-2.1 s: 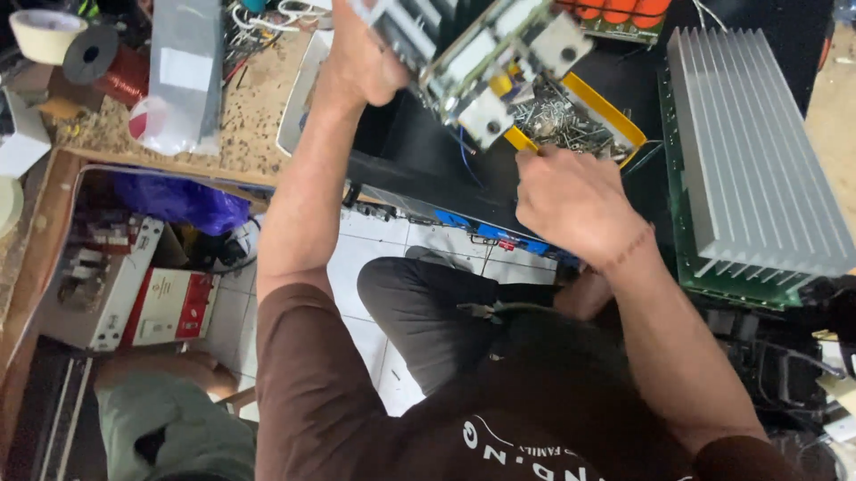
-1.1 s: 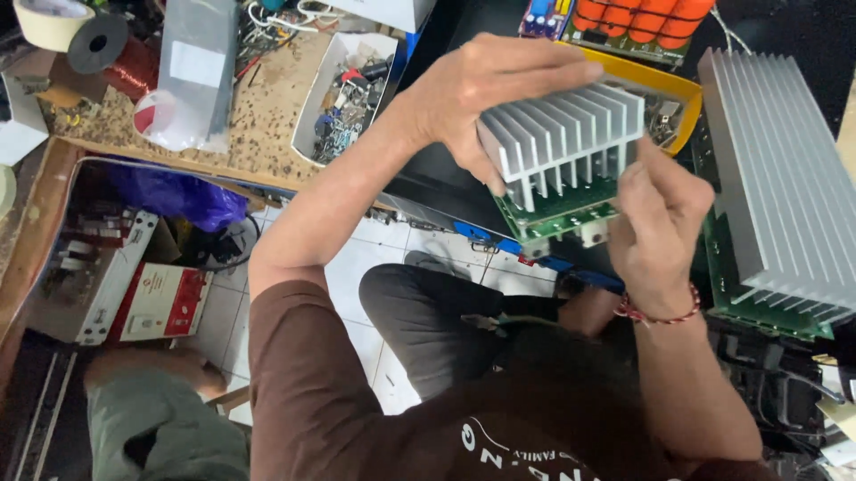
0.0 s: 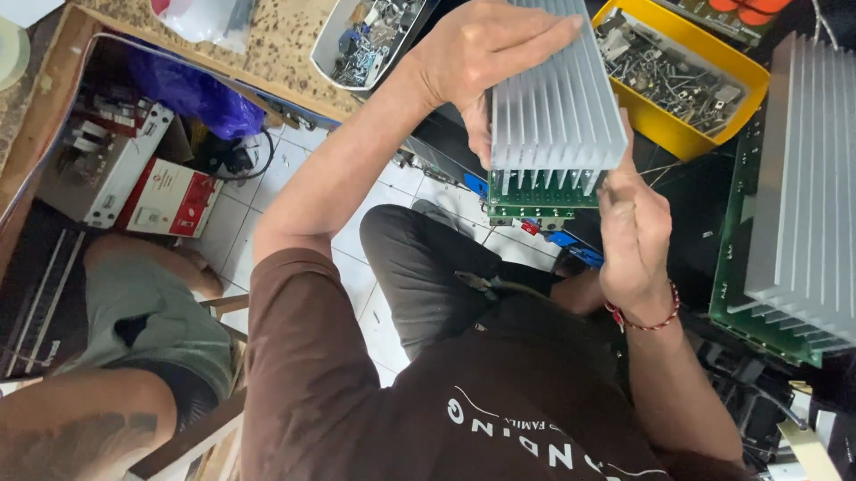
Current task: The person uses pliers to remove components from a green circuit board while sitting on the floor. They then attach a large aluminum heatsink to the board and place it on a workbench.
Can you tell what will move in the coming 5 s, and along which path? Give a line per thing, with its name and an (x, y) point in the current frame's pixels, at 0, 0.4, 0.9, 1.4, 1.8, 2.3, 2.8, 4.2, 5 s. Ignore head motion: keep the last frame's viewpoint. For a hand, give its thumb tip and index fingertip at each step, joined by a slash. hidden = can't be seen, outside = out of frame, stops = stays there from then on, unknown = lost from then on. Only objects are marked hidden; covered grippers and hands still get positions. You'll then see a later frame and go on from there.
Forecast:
aluminum heatsink with green circuit board: (551, 100) (562, 96) (546, 91) (547, 94) (568, 88) (576, 58) (562, 75) (575, 89) (702, 122)
left hand: (480, 175)/(571, 35) (484, 166)/(579, 27) (486, 154)/(523, 39) (509, 227)/(481, 113) (558, 209)/(498, 83) (518, 163)/(510, 39) (519, 180)/(487, 69) (496, 172)/(440, 92) (664, 214)/(609, 101)
right hand: (622, 199)/(611, 125) (644, 188)/(626, 110) (630, 195)/(607, 114) (596, 178)/(605, 110) (618, 171)/(634, 89) (613, 123)/(649, 45) (581, 161)/(619, 84) (520, 292)/(609, 168) (611, 296)/(734, 231)

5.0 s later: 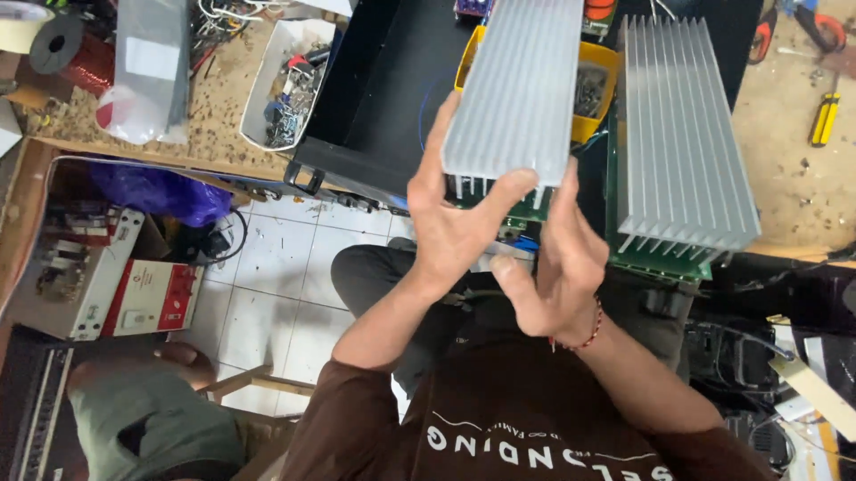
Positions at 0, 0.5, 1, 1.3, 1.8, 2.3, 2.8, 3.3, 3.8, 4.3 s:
aluminum heatsink with green circuit board: (518, 96) (516, 106) (517, 79) (531, 88) (557, 20) outside outside outside outside outside
left hand: (521, 175)/(453, 99) (461, 185)/(458, 101) (450, 202)/(450, 105) (481, 166)/(456, 67) (502, 101)/outside outside (496, 0)/outside (503, 14)/outside (503, 15)/outside (520, 16)/outside
right hand: (505, 254)/(573, 172) (505, 229)/(584, 167) (518, 183)/(606, 105) (560, 152)/(580, 64) (630, 18)/(695, 51) outside outside outside outside outside

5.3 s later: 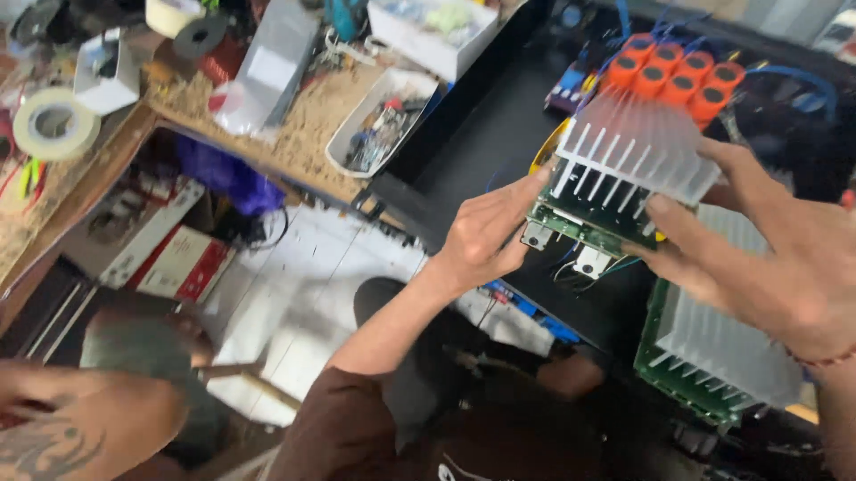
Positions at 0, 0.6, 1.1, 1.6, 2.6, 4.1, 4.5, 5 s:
aluminum heatsink with green circuit board: (626, 174) (600, 207) (623, 164) (736, 51) (717, 34) (668, 79) (685, 69) (665, 77)
left hand: (512, 215)/(537, 181) (488, 256)/(515, 233) (524, 213)/(534, 160) (614, 88)/(597, 35) (603, 114)/(571, 70) (606, 99)/(600, 72) (580, 107)/(573, 81) (564, 117)/(565, 91)
right hand: (653, 256)/(649, 205) (604, 304)/(590, 294) (655, 219)/(663, 173) (854, 50)/(833, 56) (853, 85)/outside unknown

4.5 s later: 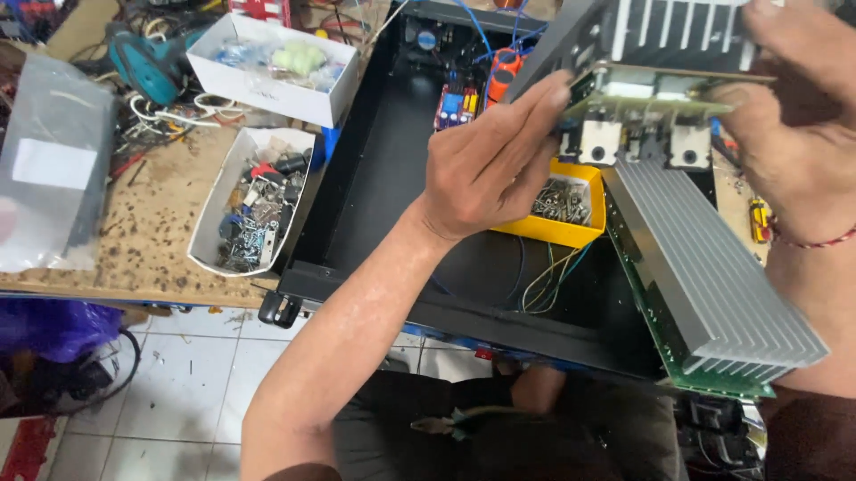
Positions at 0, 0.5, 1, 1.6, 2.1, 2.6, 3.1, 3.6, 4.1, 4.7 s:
aluminum heatsink with green circuit board: (649, 73) (644, 84) (641, 82) (631, 79) (626, 77) (636, 79) (643, 96) (687, 132) (676, 163) (672, 164)
left hand: (545, 133)/(557, 107) (532, 147)/(554, 120) (536, 143)/(553, 112) (530, 141)/(545, 108) (534, 141)/(541, 108) (534, 140)/(551, 111) (534, 148)/(554, 122) (620, 195)/(648, 188) (659, 214)/(679, 200) (639, 205)/(670, 196)
right hand: (729, 99)/(763, 14) (700, 106)/(744, 45) (694, 123)/(735, 56) (696, 114)/(743, 46) (691, 105)/(732, 44) (696, 113)/(733, 52) (689, 139)/(731, 66) (782, 217)/(838, 140) (820, 246)/outside (819, 259)/outside

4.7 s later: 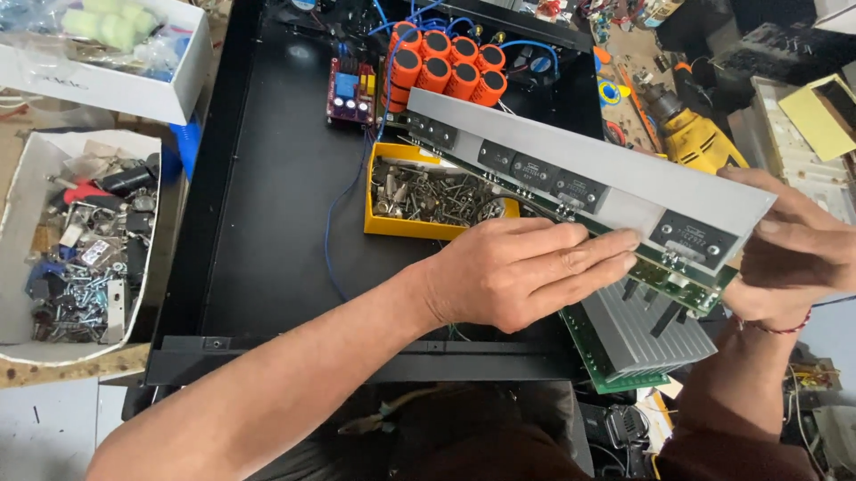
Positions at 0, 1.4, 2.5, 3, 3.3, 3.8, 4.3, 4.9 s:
aluminum heatsink with green circuit board: (602, 184) (620, 45) (638, 56) (650, 82) (643, 99) (652, 106) (616, 73) (605, 65)
left hand: (596, 257)/(628, 251) (508, 133)/(529, 106) (510, 136)/(539, 108) (514, 155)/(541, 131) (496, 159)/(538, 148) (513, 168)/(548, 153) (488, 144)/(516, 122) (481, 144)/(498, 122)
right hand: (706, 261)/(741, 183) (667, 100)/outside (685, 137)/outside (676, 161)/(770, 16) (678, 169)/(777, 34) (708, 150)/(785, 60) (684, 114)/(773, 5) (689, 108)/outside

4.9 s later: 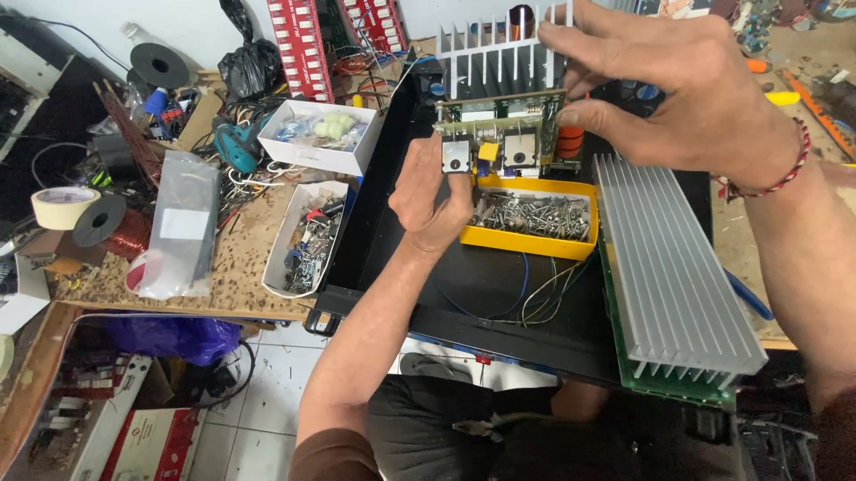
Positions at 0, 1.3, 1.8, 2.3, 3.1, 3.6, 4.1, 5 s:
aluminum heatsink with green circuit board: (498, 96) (507, 106) (509, 102) (510, 102) (523, 137) (528, 144) (534, 150) (528, 177)
left hand: (459, 157)/(447, 140) (464, 169)/(445, 145) (470, 171)/(449, 146) (470, 171)/(452, 146) (459, 190)/(452, 181) (461, 191)/(458, 183) (469, 195)/(464, 186) (463, 220)/(461, 204)
right hand: (565, 110)/(552, 40) (569, 105)/(554, 37) (572, 112)/(563, 30) (578, 118)/(567, 39) (588, 152)/(580, 95) (596, 157)/(588, 106) (600, 165)/(594, 113) (585, 194)/(580, 154)

